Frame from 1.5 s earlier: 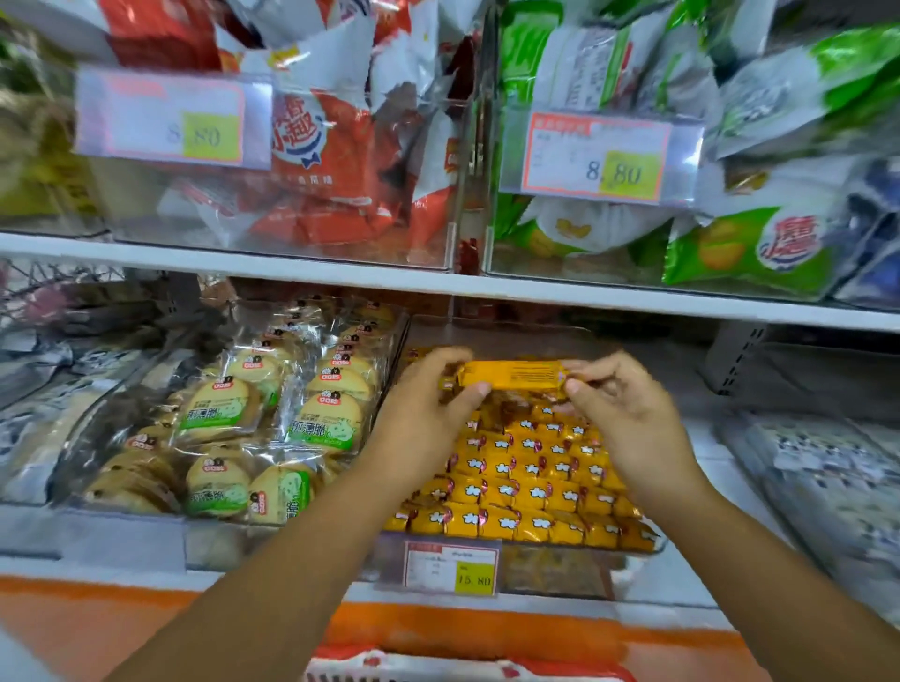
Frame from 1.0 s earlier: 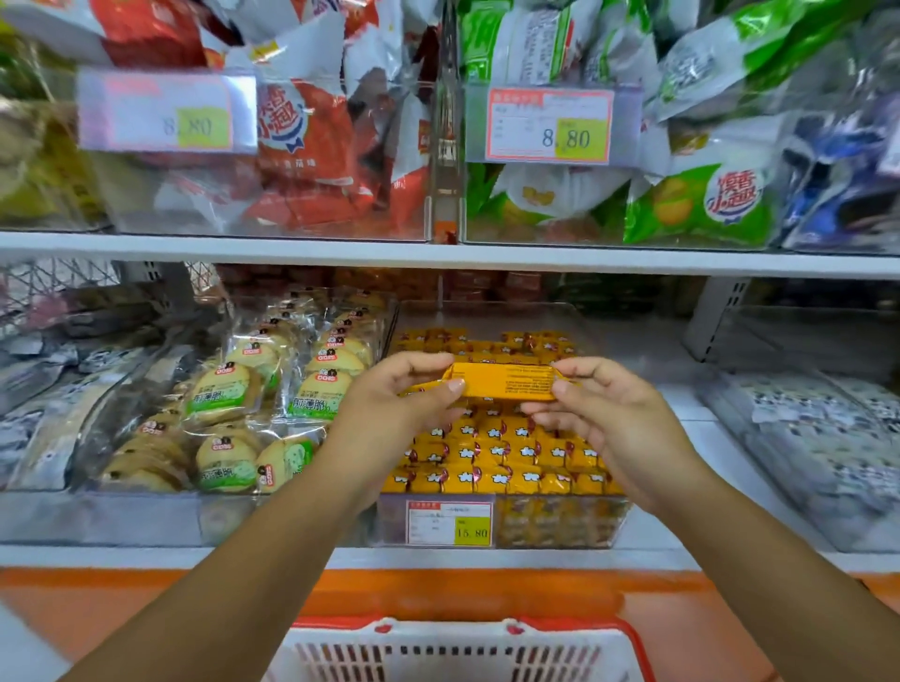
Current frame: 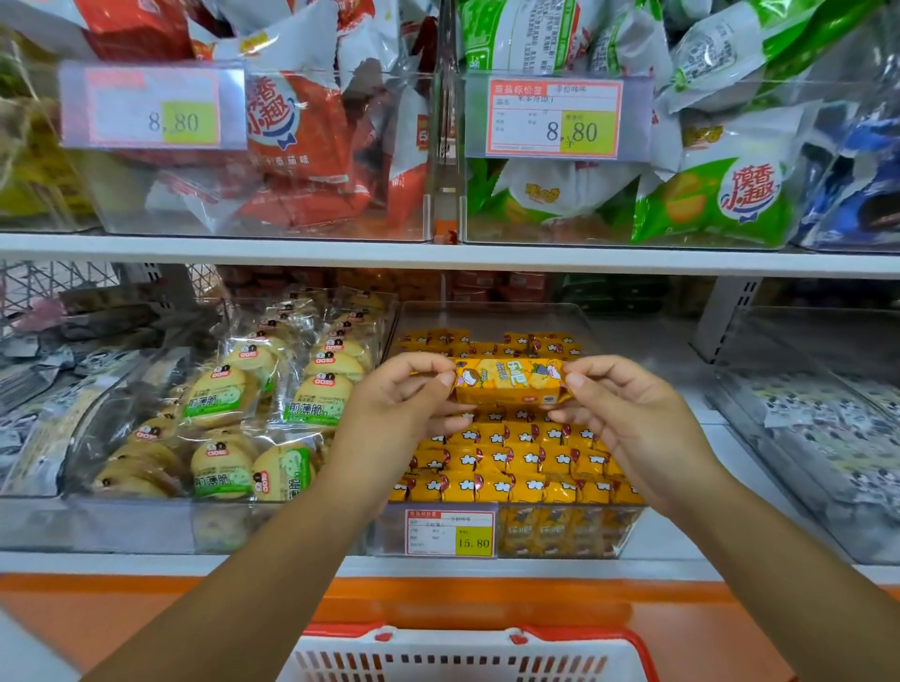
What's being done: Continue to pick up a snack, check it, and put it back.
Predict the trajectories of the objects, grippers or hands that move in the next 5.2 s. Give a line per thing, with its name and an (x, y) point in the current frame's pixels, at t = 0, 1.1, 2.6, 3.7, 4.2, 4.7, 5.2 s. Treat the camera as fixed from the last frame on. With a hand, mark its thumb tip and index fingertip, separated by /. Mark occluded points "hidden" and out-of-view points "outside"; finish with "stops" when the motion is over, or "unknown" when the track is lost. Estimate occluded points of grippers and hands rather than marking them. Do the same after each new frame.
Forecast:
yellow wrapped snack bar: (508, 381) (510, 382) (516, 306) hidden hidden hidden hidden
yellow wrapped snack bar: hidden hidden hidden (517, 339) (513, 387) (505, 400) (514, 390)
left hand: (446, 375)/(454, 364) (449, 378)/(448, 386) (491, 363)/(473, 337) (506, 362)/(489, 339) (488, 407)/(489, 371) (446, 405)/(467, 366) (448, 388)/(477, 372)
right hand: (572, 380)/(561, 371) (571, 387)/(568, 376) (520, 306)/(533, 301) (520, 324)/(520, 329) (567, 367)/(571, 362) (573, 401)/(553, 382) (584, 389)/(572, 389)

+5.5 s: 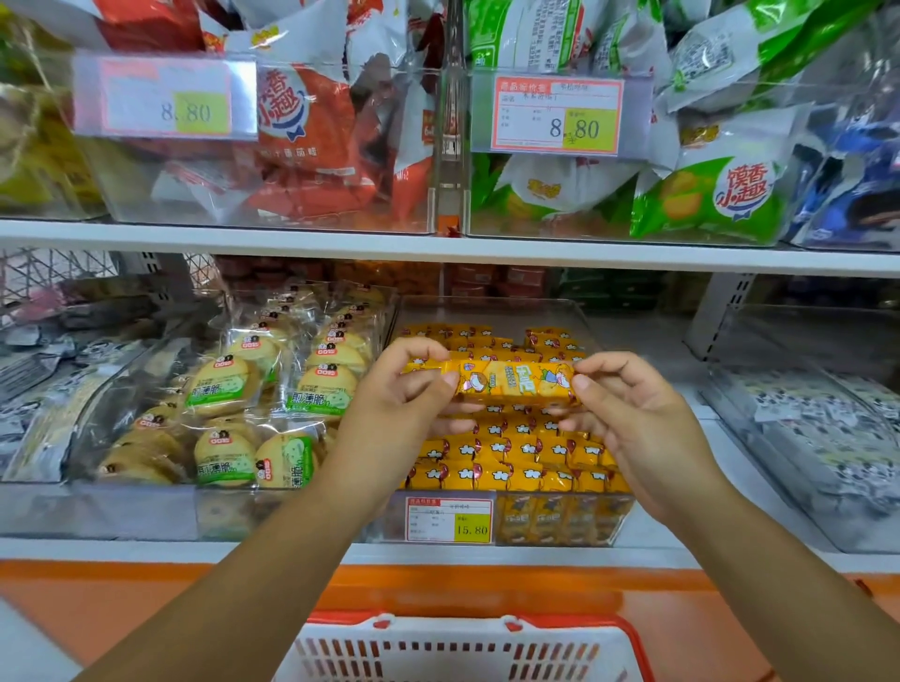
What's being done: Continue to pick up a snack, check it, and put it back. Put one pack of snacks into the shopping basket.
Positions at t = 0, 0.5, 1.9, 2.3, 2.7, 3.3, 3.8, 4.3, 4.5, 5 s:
yellow wrapped snack bar: (512, 381) (511, 385) (509, 389) (517, 386) (530, 388) (516, 321) hidden hidden hidden hidden
yellow wrapped snack bar: hidden hidden hidden hidden hidden hidden hidden (521, 321) (516, 307) (504, 430)
left hand: (450, 373)/(450, 355) (443, 371)/(452, 361) (449, 370)/(459, 361) (462, 385)/(470, 379) (476, 373)/(487, 391) (502, 355)/(487, 327) (502, 354)/(504, 323) (503, 355)/(502, 329) (513, 353)/(490, 318) (515, 450)/(519, 399)
right hand: (574, 380)/(573, 368) (576, 386)/(566, 378) (572, 384)/(557, 379) (578, 377)/(565, 373) (565, 374)/(559, 364) (507, 325)/(511, 308) (535, 317)/(528, 318) (540, 304)/(533, 309) (543, 294)/(536, 296) (530, 392)/(531, 388)

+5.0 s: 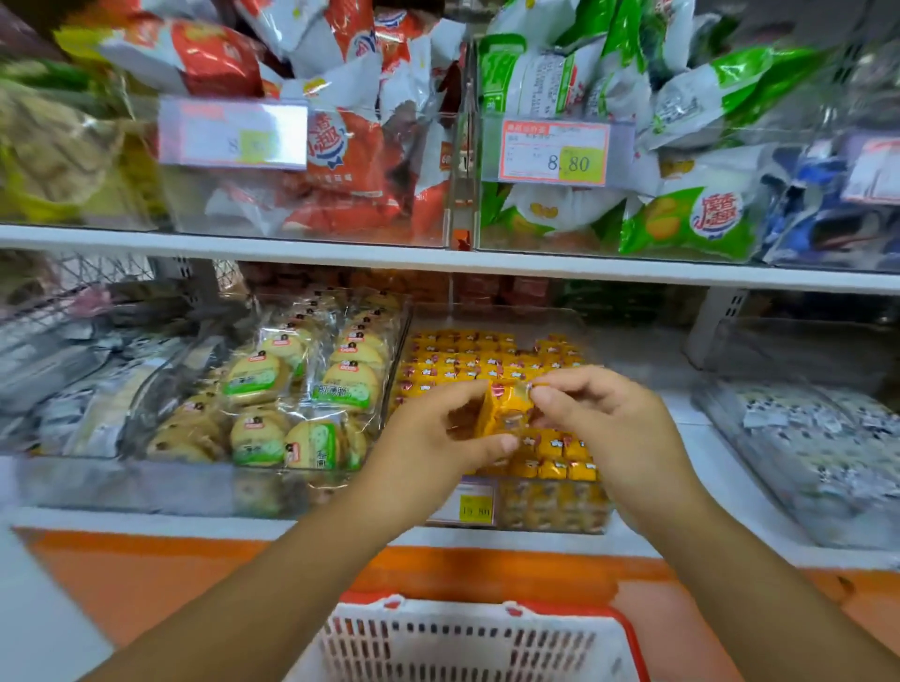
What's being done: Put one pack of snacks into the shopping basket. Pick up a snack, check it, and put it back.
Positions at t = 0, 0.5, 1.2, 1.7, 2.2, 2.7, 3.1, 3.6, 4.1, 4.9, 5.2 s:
yellow wrapped snack bar: (503, 412) (470, 475) outside outside outside hidden hidden hidden hidden hidden hidden
yellow wrapped snack bar: hidden hidden hidden hidden hidden hidden hidden (539, 329) (504, 394) stops
left hand: (514, 439)/(518, 395) (474, 494)/(488, 436) (395, 674)/(399, 617) outside (420, 639)/(442, 606) (524, 386)/(531, 355) (543, 360)/(542, 332) (537, 358)/(523, 348) (499, 413)/(503, 370) (445, 388)/(466, 368) (446, 382)/(444, 362)
right hand: (528, 388)/(528, 383) (511, 465)/(495, 446) (419, 658)/(426, 630) outside (456, 638)/(448, 626) (565, 352)/(553, 345) (554, 328)/(550, 331) (549, 315)/(547, 318) (539, 391)/(554, 375) (560, 396)/(544, 381) (557, 392)/(565, 378)

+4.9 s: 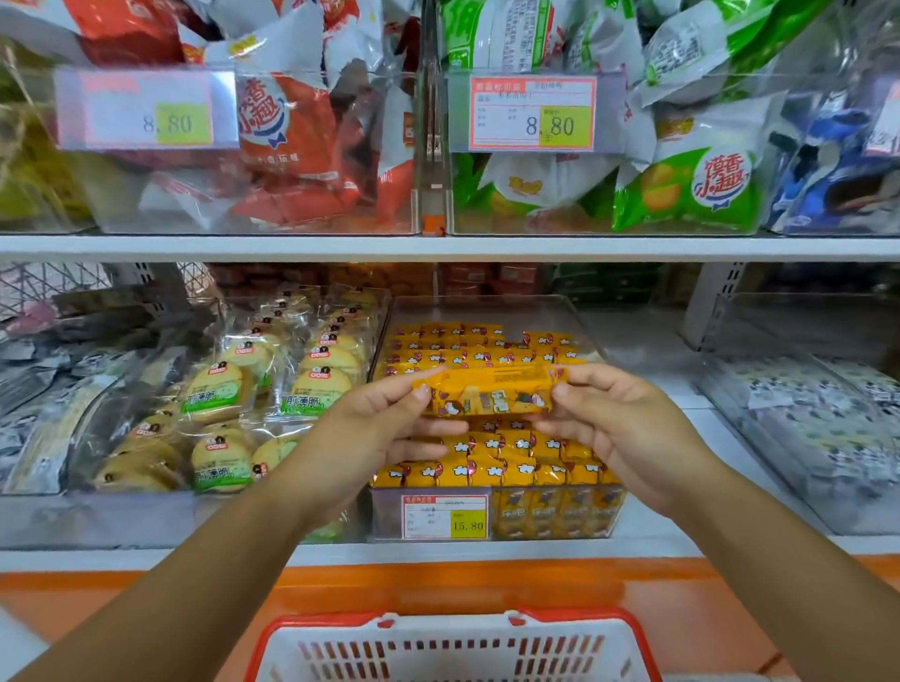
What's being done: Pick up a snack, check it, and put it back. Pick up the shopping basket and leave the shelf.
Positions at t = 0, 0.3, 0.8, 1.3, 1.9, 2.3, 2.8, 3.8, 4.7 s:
yellow wrapped snack bar: (491, 392) (492, 391) (494, 391) (496, 385) (499, 389) (508, 396) (542, 321) hidden hidden
white shopping basket with red handles: (453, 654) (453, 654) (453, 654) (453, 654) (453, 654) (453, 654) hidden hidden outside
left hand: (428, 391)/(450, 367) (428, 383)/(426, 361) (434, 393)/(444, 387) (434, 392)/(434, 395) (443, 400)/(442, 376) (446, 384)/(452, 411) (507, 360)/(491, 319) (499, 359)/(492, 334) outside
right hand: (556, 392)/(537, 375) (552, 387)/(559, 371) (558, 391)/(541, 373) (562, 387)/(545, 384) (552, 393)/(544, 368) (548, 384)/(545, 376) (554, 316)/(562, 305) (518, 319)/(502, 321) outside

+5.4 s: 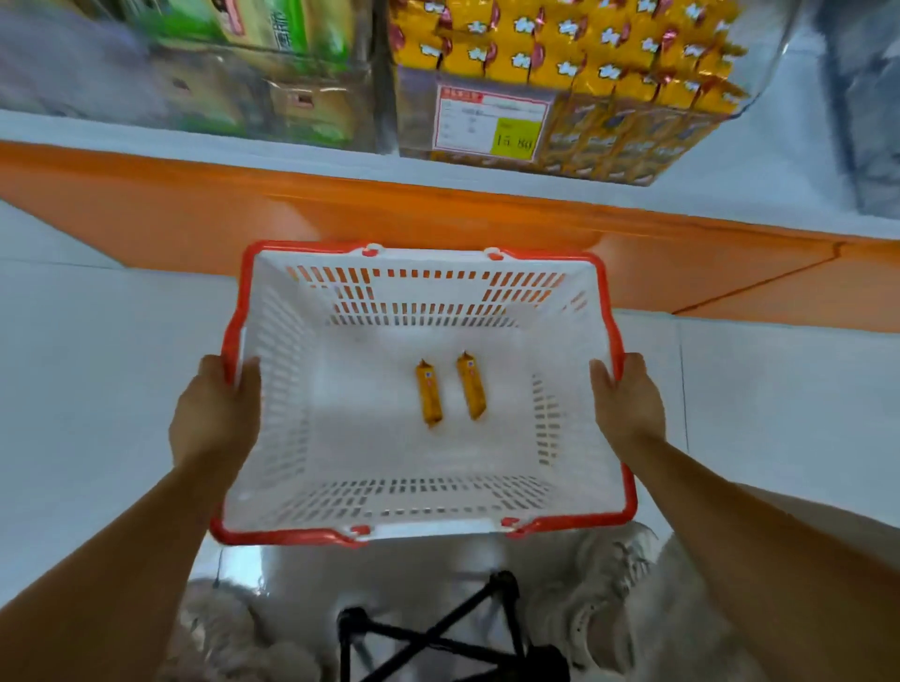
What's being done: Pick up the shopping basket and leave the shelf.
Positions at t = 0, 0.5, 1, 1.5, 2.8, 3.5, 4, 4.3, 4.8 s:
yellow wrapped snack bar: (429, 392) (44, 514) outside outside outside outside outside outside outside
yellow wrapped snack bar: (471, 385) (182, 447) outside outside outside outside outside outside outside
white shopping basket with red handles: (429, 394) (1, 544) outside hidden outside outside outside outside outside
left hand: (250, 360)/(233, 387) outside unknown
right hand: (597, 362)/(609, 375) (325, 312)/(358, 316) outside outside outside outside outside outside unknown

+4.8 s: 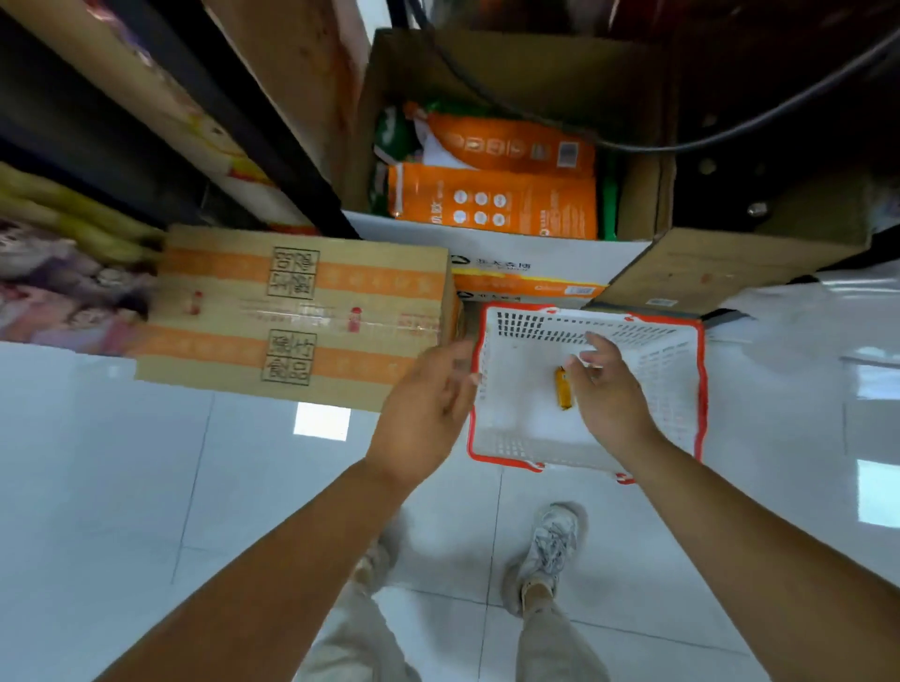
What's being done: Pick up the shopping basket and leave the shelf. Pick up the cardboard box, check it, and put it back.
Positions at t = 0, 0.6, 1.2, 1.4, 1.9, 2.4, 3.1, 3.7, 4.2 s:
brown and orange cardboard noodle box: (298, 316) (378, 330) (381, 363) (382, 368) (378, 380) (378, 378) (366, 419) (378, 382) (377, 344)
left hand: (474, 371)/(480, 344) (186, 288)/(135, 261) (167, 345)/(147, 314) (178, 406)/(145, 383) (170, 396)/(136, 383) (179, 397)/(173, 379) (167, 391)/(168, 362) (199, 401)/(184, 371) (158, 355)/(164, 315)
right hand: (569, 354)/(581, 332) (373, 294)/(445, 277) (369, 360)/(414, 342) (379, 426)/(428, 398) (381, 426)/(421, 407) (366, 432)/(429, 396) (365, 397)/(421, 352) (370, 421)/(439, 362) (362, 376)/(418, 332)

